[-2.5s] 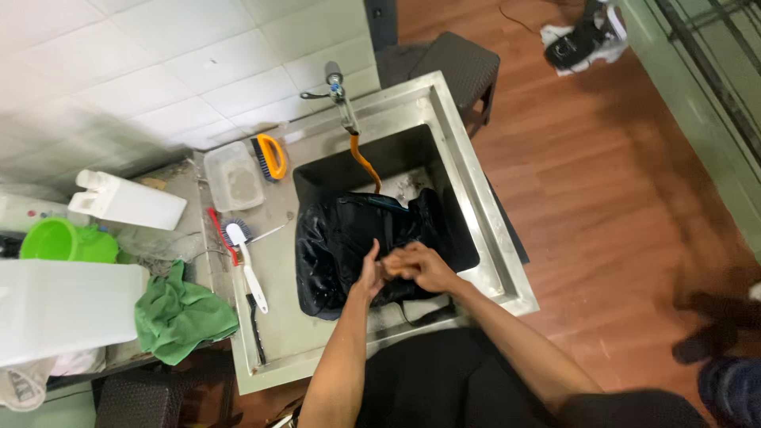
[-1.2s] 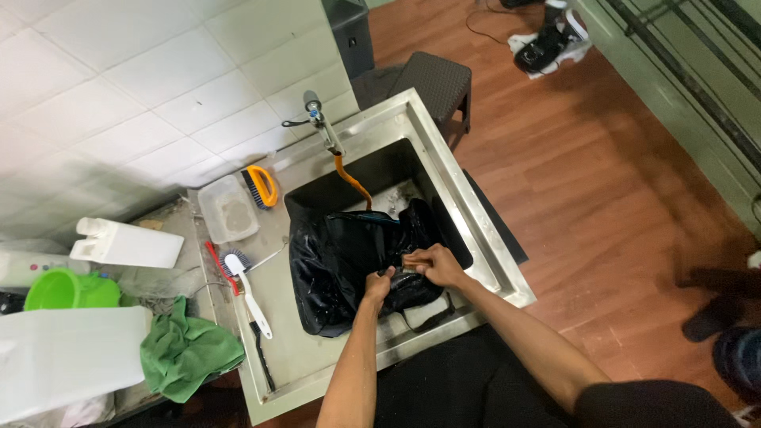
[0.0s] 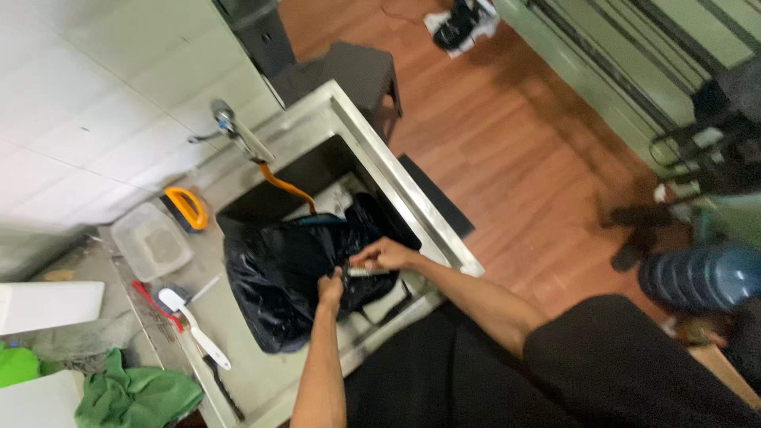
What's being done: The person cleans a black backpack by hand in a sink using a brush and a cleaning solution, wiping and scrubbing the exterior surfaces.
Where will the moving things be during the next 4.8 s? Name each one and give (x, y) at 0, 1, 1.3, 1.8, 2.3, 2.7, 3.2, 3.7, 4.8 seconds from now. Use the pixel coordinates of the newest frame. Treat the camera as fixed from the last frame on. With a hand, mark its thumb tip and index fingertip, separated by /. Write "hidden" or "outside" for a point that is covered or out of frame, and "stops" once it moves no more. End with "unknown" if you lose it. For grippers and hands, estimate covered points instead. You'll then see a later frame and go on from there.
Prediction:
black backpack: (304, 273) (303, 276) (309, 276) (308, 273) (310, 272) (307, 269) (308, 271) (306, 273) (273, 258)
small wooden scrub brush: (366, 267) (361, 268) (358, 268) (360, 265) (363, 258) (368, 253) (363, 250) hidden (365, 241)
left hand: (340, 265)/(340, 276) (339, 268)/(342, 277) (340, 268)/(344, 277) (340, 266)/(345, 275) (341, 263)/(346, 270) (341, 261)/(346, 268) (341, 263)/(347, 272) (328, 253)/(327, 256) (246, 206)/(231, 198)
right hand: (360, 267)/(351, 259) (355, 269)/(348, 262) (352, 264)/(346, 258) (352, 264)/(343, 257) (353, 257)/(343, 254) (359, 253)/(349, 249) (356, 247)/(348, 242) (368, 263)/(368, 262) (366, 227)/(364, 217)

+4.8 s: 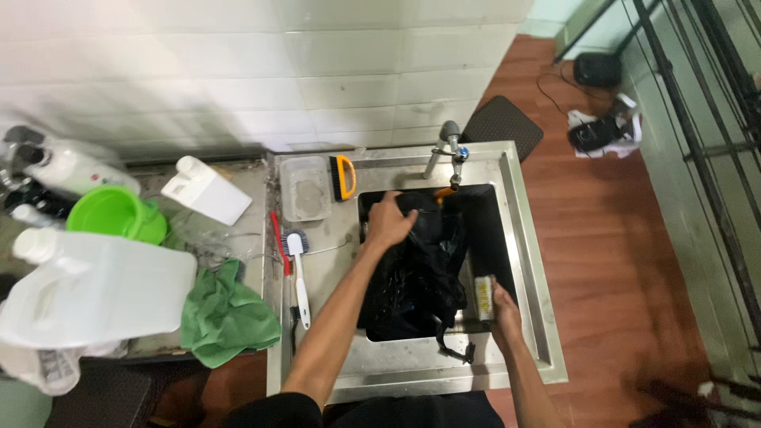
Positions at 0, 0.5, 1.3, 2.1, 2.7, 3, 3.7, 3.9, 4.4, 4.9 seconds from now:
black backpack: (416, 271) (417, 276) (424, 291) (424, 284) (441, 277) stops
small wooden scrub brush: (484, 297) (487, 283) (477, 269) (461, 286) (459, 271) (456, 272) (430, 254) (430, 247) (430, 241) (404, 239)
orange faucet hose: (442, 194) (442, 194) (442, 194) (442, 194) (444, 201) (444, 204) (413, 227) (413, 228) (414, 226) (413, 221)
left hand: (415, 214)/(400, 199) (466, 292)/(451, 267) (489, 329)/(467, 294) (467, 295)/(467, 302) (448, 194)/(451, 173) (453, 203)/(447, 202) (402, 252)/(406, 254) (410, 252)/(416, 256) (407, 250)/(408, 251) (398, 237)/(401, 239)
right hand: (496, 287)/(492, 275) (486, 292)/(494, 265) (476, 272)/(467, 255) (459, 287)/(448, 279) (456, 277)/(455, 264) (455, 274)/(453, 261) (438, 247)/(434, 247) (437, 243)/(428, 244) (438, 243)/(431, 244) (412, 242)/(410, 239)

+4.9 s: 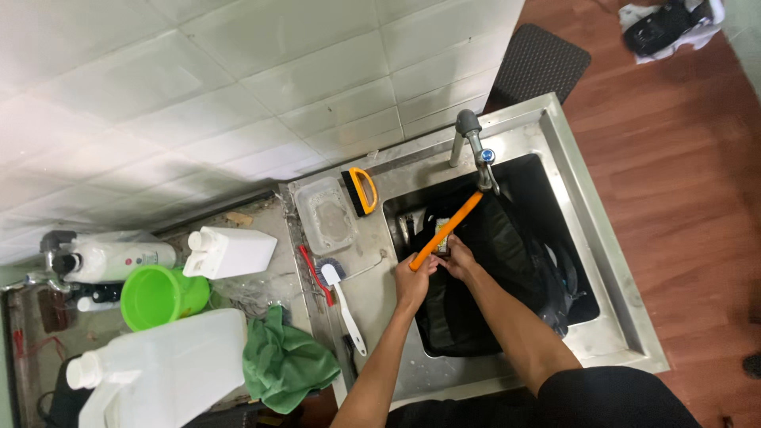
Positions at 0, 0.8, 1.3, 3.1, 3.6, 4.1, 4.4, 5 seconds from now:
small wooden scrub brush: (442, 234) (446, 234) (440, 246) (344, 228) (322, 214) (309, 212) (357, 237) (600, 256)
orange faucet hose: (445, 231) (451, 232) (449, 229) (460, 210) stops
left hand: (430, 256)/(435, 256) (434, 247)/(439, 253) (433, 246)/(437, 250) (362, 392)/(360, 379) unknown
right hand: (451, 237)/(449, 231) (453, 242)/(451, 238) (451, 243)/(449, 239) (342, 243)/(335, 207) (320, 228)/(320, 207) (301, 226)/(296, 194) (349, 235)/(353, 213) (612, 247)/(611, 227)

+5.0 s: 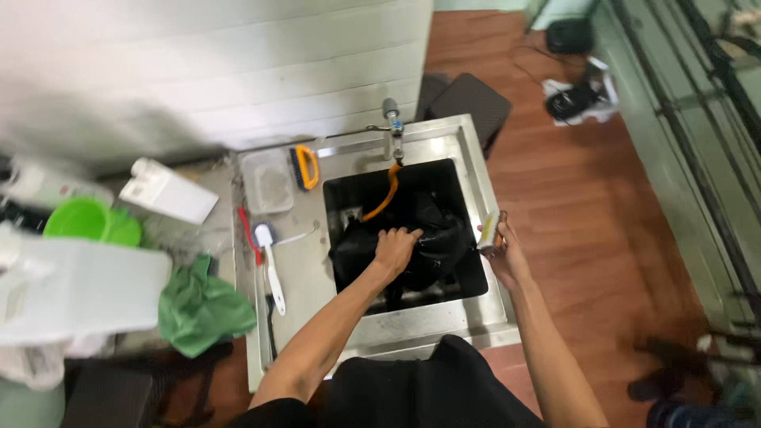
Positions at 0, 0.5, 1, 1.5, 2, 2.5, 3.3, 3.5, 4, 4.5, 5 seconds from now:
black backpack: (407, 244) (400, 276) (409, 277) (410, 271) (411, 280) (407, 279) (404, 271) stops
small wooden scrub brush: (490, 232) (390, 290) (350, 295) (348, 300) (351, 272) (355, 241) (398, 302) (400, 274) (402, 257) (404, 257) (432, 257)
left hand: (410, 245)/(421, 236) (434, 346)/(426, 308) (434, 349)/(423, 322) (437, 346)/(427, 322) (438, 343)/(430, 325) (445, 342)/(430, 326) (435, 342)/(425, 324) (435, 336)/(427, 319) stops
right hand: (498, 223)/(501, 211) (405, 287)/(381, 284) (369, 292)/(344, 304) (365, 294)/(341, 305) (365, 270)/(346, 273) (360, 245)/(362, 242) (404, 297)/(390, 305) (415, 275)/(398, 286) (413, 260)/(400, 267) (416, 269)/(415, 263) (439, 255)/(432, 260)

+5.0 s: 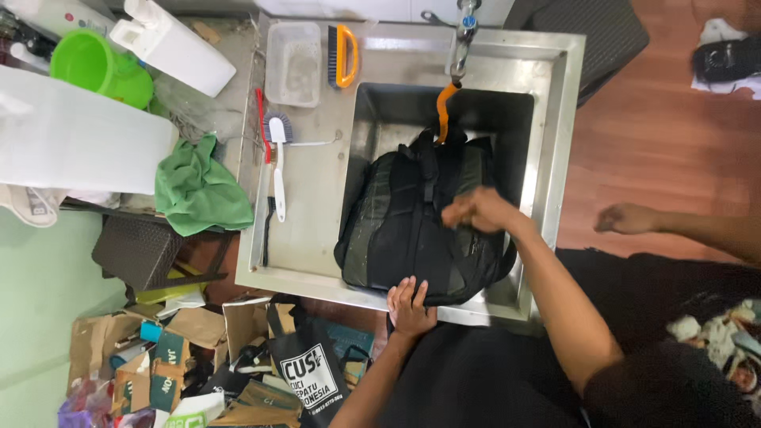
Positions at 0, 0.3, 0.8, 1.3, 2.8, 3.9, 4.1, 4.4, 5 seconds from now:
black backpack: (422, 222) (424, 220) (423, 221) (419, 219) (422, 221) (414, 214) (419, 215) (422, 211) (414, 206)
small wooden scrub brush: (455, 215) (463, 177) (467, 169) (469, 215) (475, 233) (411, 251) (447, 238) (416, 245) (429, 251)
left hand: (430, 296)/(427, 279) (428, 296)/(427, 279) (432, 303)/(424, 282) (434, 299)/(428, 280) (434, 266)/(425, 245) (391, 275)/(393, 240) (363, 266)/(372, 234) (361, 252)/(367, 236) (368, 241)/(365, 228)
right hand: (464, 216)/(454, 219) (468, 191)/(467, 185) (464, 174)/(466, 173) (482, 209)/(461, 215) (478, 244)/(459, 235) (419, 263)/(410, 250) (441, 257)/(431, 242) (420, 266)/(409, 246) (413, 270)/(418, 244)

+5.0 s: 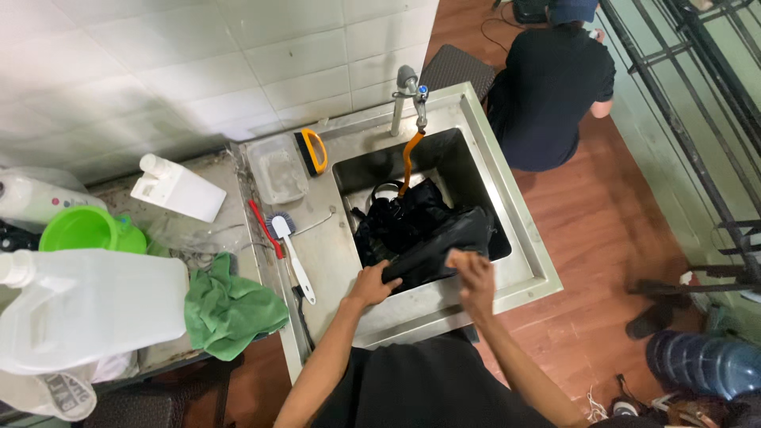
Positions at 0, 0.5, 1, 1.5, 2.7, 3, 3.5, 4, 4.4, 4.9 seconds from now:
black backpack: (422, 235) (422, 237) (429, 231) (441, 205) (429, 220) (429, 204) (429, 259) (418, 245) (427, 213) (421, 202)
small wooden scrub brush: (457, 259) (461, 232) (450, 250) (521, 219) (466, 219) (448, 235) (455, 229) (449, 229) (428, 261) (463, 249)
left hand: (401, 281)/(390, 273) (395, 296)/(393, 281) (417, 285)/(406, 249) (421, 202)/(428, 186) (456, 269)/(449, 251) (450, 229)/(433, 241) (378, 195)/(381, 192) (393, 192)/(390, 187) (390, 166)/(385, 173) (377, 120)/(374, 121)
right hand: (453, 281)/(444, 259) (477, 244)/(464, 229) (455, 261)/(450, 243) (517, 231)/(521, 208) (474, 224)/(460, 218) (458, 237)/(444, 235) (460, 236)/(455, 227) (453, 239)/(448, 228) (448, 269)/(426, 263) (467, 260)/(460, 246)

